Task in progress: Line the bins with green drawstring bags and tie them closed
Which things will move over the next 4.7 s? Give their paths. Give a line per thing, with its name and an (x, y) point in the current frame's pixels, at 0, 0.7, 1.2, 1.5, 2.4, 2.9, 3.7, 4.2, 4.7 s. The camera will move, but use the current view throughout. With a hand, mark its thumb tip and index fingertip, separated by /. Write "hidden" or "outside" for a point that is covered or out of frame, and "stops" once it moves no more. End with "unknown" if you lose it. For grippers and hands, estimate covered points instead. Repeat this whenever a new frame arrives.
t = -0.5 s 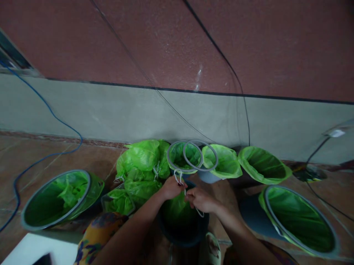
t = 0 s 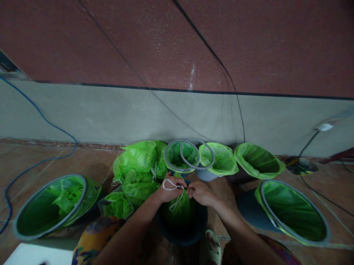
left hand: (182, 191)/(187, 191) (184, 183)/(185, 185) (175, 182)/(174, 187) (183, 180)/(183, 184) (191, 186)/(187, 188) (187, 190)/(184, 187) (186, 187)/(186, 180) (174, 191)/(178, 191) unknown
right hand: (189, 193)/(188, 197) (188, 183)/(185, 186) (199, 188)/(198, 191) (192, 178)/(193, 185) (185, 184)/(185, 187) (186, 193)/(188, 197) (186, 188)/(185, 192) (199, 190)/(192, 187) (187, 198)/(182, 200)

